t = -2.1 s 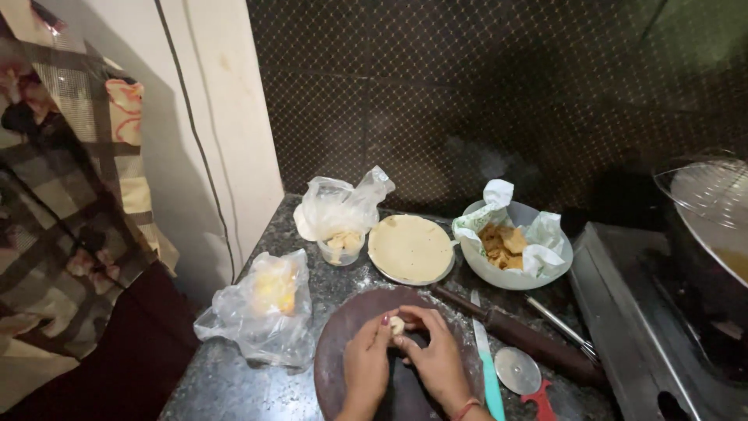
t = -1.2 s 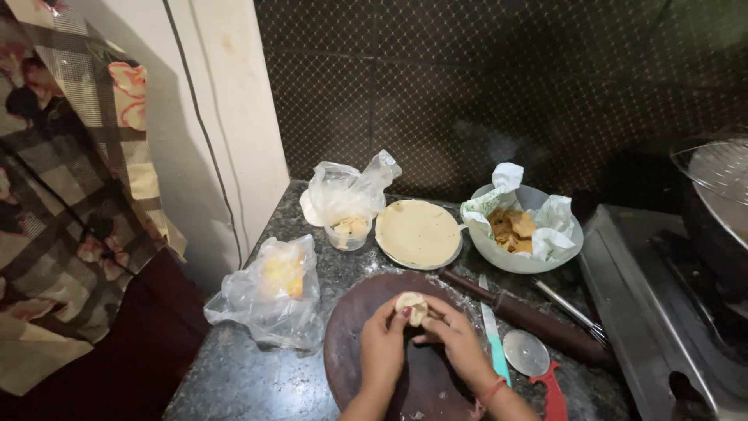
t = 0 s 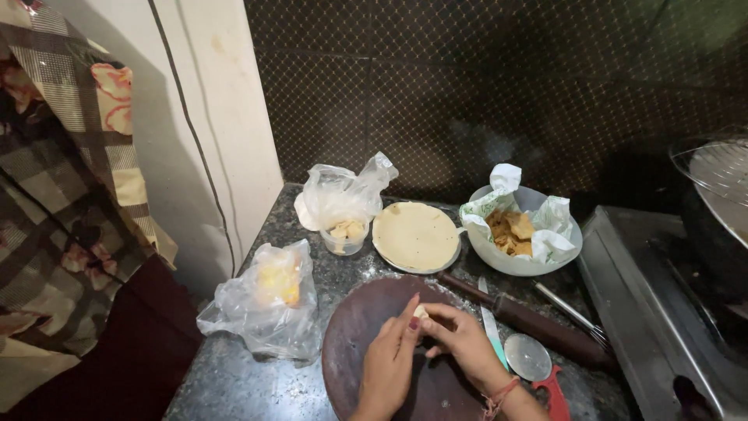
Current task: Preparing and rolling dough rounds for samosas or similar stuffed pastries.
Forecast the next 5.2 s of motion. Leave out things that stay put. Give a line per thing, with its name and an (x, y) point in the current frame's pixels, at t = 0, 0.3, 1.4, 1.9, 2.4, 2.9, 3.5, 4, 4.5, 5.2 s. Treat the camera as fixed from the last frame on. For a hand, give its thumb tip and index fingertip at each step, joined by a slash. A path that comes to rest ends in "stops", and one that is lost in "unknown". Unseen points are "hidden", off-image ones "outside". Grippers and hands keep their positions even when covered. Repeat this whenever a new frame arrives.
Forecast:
small piece of pale dough: (421, 313) (425, 323) (427, 323) (423, 327) (423, 335) (408, 326) (398, 349) hidden hidden hidden
left hand: (412, 324)/(413, 298) (419, 329)/(417, 301) (424, 334)/(426, 313) (415, 329)/(416, 309) (408, 324)/(408, 311) (379, 313)/(388, 315) (351, 306)/(389, 300) (406, 277)/(464, 258) (451, 278)/(485, 252) (437, 300)/(491, 351)
right hand: (427, 320)/(415, 310) (423, 319)/(418, 311) (443, 307)/(421, 321) (433, 314)/(416, 317) (426, 328)/(415, 322) (429, 342)/(417, 310) (406, 359)/(399, 314) (399, 344)/(399, 266) (450, 313)/(451, 215) (399, 389)/(373, 301)

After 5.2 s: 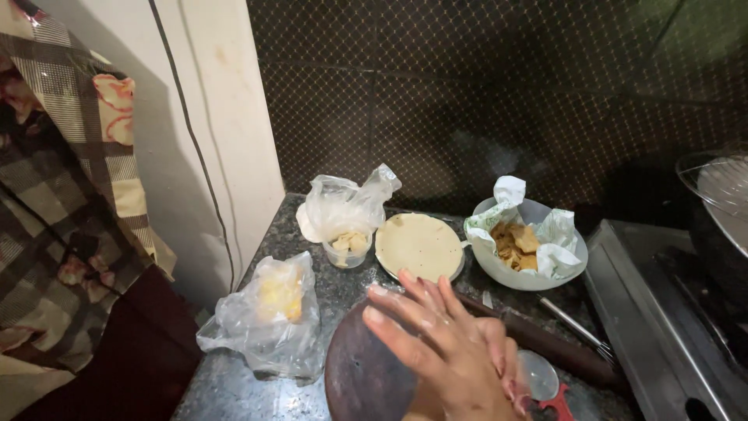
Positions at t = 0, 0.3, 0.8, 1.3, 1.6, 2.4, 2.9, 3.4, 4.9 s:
small piece of pale dough: hidden (456, 393) (443, 346) (442, 378) (440, 356) (354, 201) hidden hidden (410, 356)
left hand: (435, 313)/(489, 365) (430, 307)/(500, 318) (360, 269)/(434, 271) (459, 320)/(460, 333) (411, 290)/(417, 293) (386, 273)/(378, 254) (386, 273)/(381, 264) (388, 275)/(381, 266) (373, 335)/(365, 315)
right hand: (397, 405)/(372, 316) (462, 367)/(415, 283) (440, 361)/(442, 335) (432, 390)/(431, 373) (426, 356)/(415, 336) (347, 198)/(344, 190) (329, 218)/(336, 209) (339, 225)/(344, 217) (417, 386)/(410, 354)

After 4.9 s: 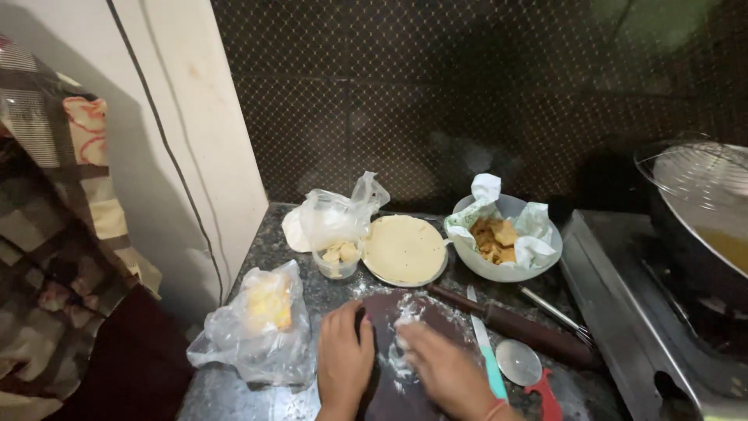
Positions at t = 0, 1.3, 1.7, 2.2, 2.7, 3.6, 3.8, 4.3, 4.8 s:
small piece of pale dough: (403, 343) (411, 354) (418, 356) stops
dark wooden rolling pin: (527, 334) (527, 334) (519, 331) (494, 317) (392, 356) (386, 337) (388, 354) (389, 333) (399, 372)
left hand: (365, 320)/(356, 303) (363, 342)/(358, 319) (391, 374)/(395, 344) (385, 346)/(385, 305) (363, 361)/(331, 344) (345, 281)/(327, 275) (341, 298)/(322, 292) (347, 278)/(327, 280) (355, 353)/(332, 354)
right hand: (409, 365)/(401, 337) (395, 390)/(399, 358) (464, 336)/(463, 311) (476, 339)/(480, 299) (436, 334)/(446, 341) (439, 301)/(452, 296) (445, 317)/(457, 306) (447, 293)/(455, 291) (448, 345)/(455, 336)

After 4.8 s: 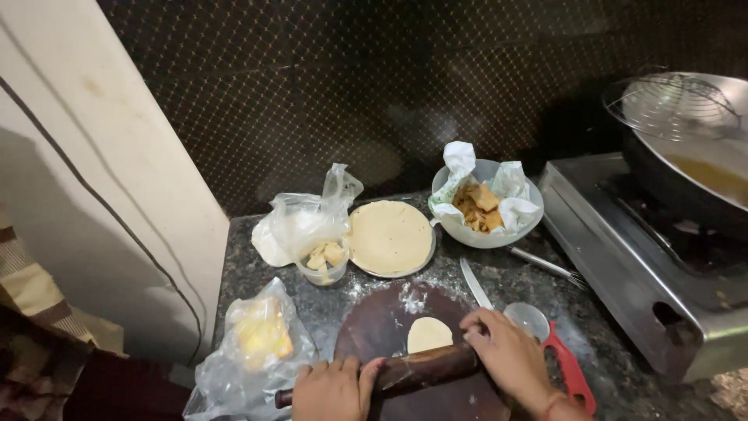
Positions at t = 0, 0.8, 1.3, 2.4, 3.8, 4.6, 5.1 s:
dark wooden rolling pin: (421, 368) (424, 371) (418, 334) (403, 293) (424, 370) (415, 343) (421, 383)
left hand: (377, 366)/(352, 373) (363, 332)/(351, 337) (365, 303)/(343, 304) (354, 265)/(340, 273) (363, 323)/(351, 343) (363, 312)/(348, 323) (371, 358)/(349, 388)
right hand: (468, 332)/(472, 320) (480, 327)/(482, 316) (469, 296)/(477, 292) (444, 250)/(454, 249) (481, 328)/(486, 322) (467, 303)/(477, 303) (452, 383)/(454, 330)

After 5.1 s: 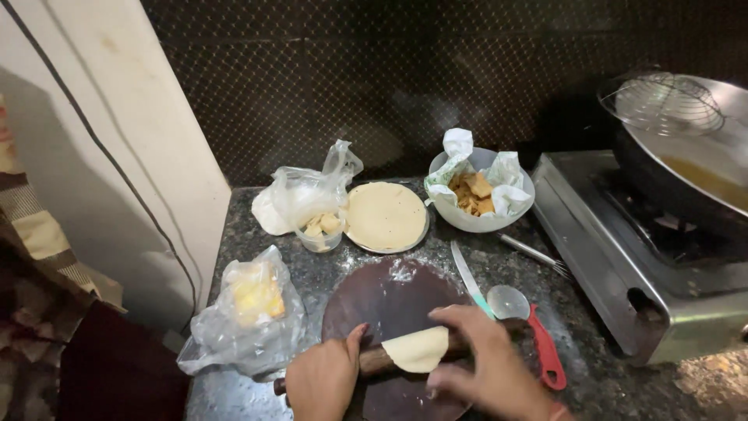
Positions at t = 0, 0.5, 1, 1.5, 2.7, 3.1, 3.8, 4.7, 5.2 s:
small piece of pale dough: (416, 350) (438, 287) (411, 315) (411, 315) (411, 315) (411, 315) (411, 315) (409, 320) (426, 314)
dark wooden rolling pin: (407, 354) (439, 387) (401, 330) (397, 305) (432, 396) (410, 313) (411, 325) (443, 398) (425, 341)
left hand: (361, 331)/(338, 359) (390, 338)/(370, 364) (343, 288)/(330, 304) (349, 265)/(337, 277) (379, 376)/(352, 400) (356, 270)/(340, 270) (355, 285)/(341, 293) (383, 365)/(360, 389) (365, 308)/(349, 330)
right hand: (435, 356)/(441, 308) (438, 277)/(436, 269) (455, 294)/(459, 289) (447, 272)/(457, 272) (465, 339)/(472, 336) (462, 267)/(475, 268) (463, 289)/(473, 291) (417, 300)/(420, 294) (474, 295)/(488, 296)

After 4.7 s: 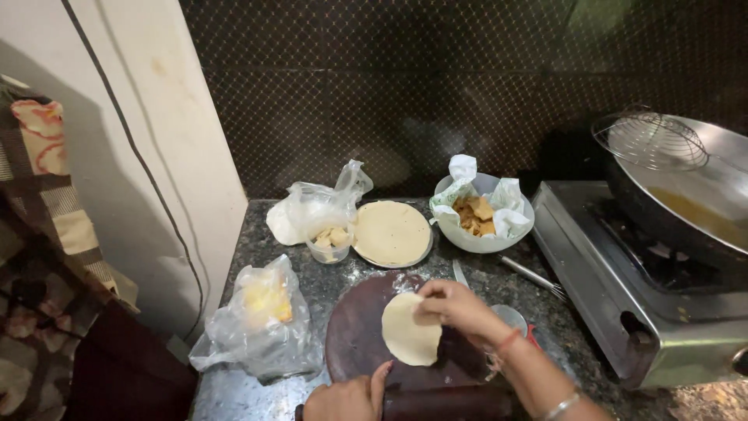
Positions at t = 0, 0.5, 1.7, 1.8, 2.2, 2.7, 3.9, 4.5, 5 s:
small piece of pale dough: (411, 329) (428, 325) (428, 325) (426, 331) (425, 326) (412, 321) (410, 323) (426, 323) (418, 323)
dark wooden rolling pin: (442, 403) (426, 349) (426, 378) (431, 389) (435, 398) (425, 356) (416, 372) (445, 397) (412, 310)
left hand: (385, 368)/(362, 392) (370, 314)/(354, 335) (372, 363)/(352, 389) (374, 368)/(353, 399) (380, 366)/(354, 398) (357, 328)/(339, 355) (353, 369)/(331, 398) (373, 389)/(355, 406) (353, 265)/(344, 275)
right hand: (420, 309)/(423, 304) (474, 307)/(487, 308) (464, 317)/(467, 307) (445, 303)/(449, 285) (428, 307)/(429, 302) (476, 326)/(482, 326) (445, 309)/(445, 300) (456, 311)/(457, 291) (457, 270)/(461, 263)

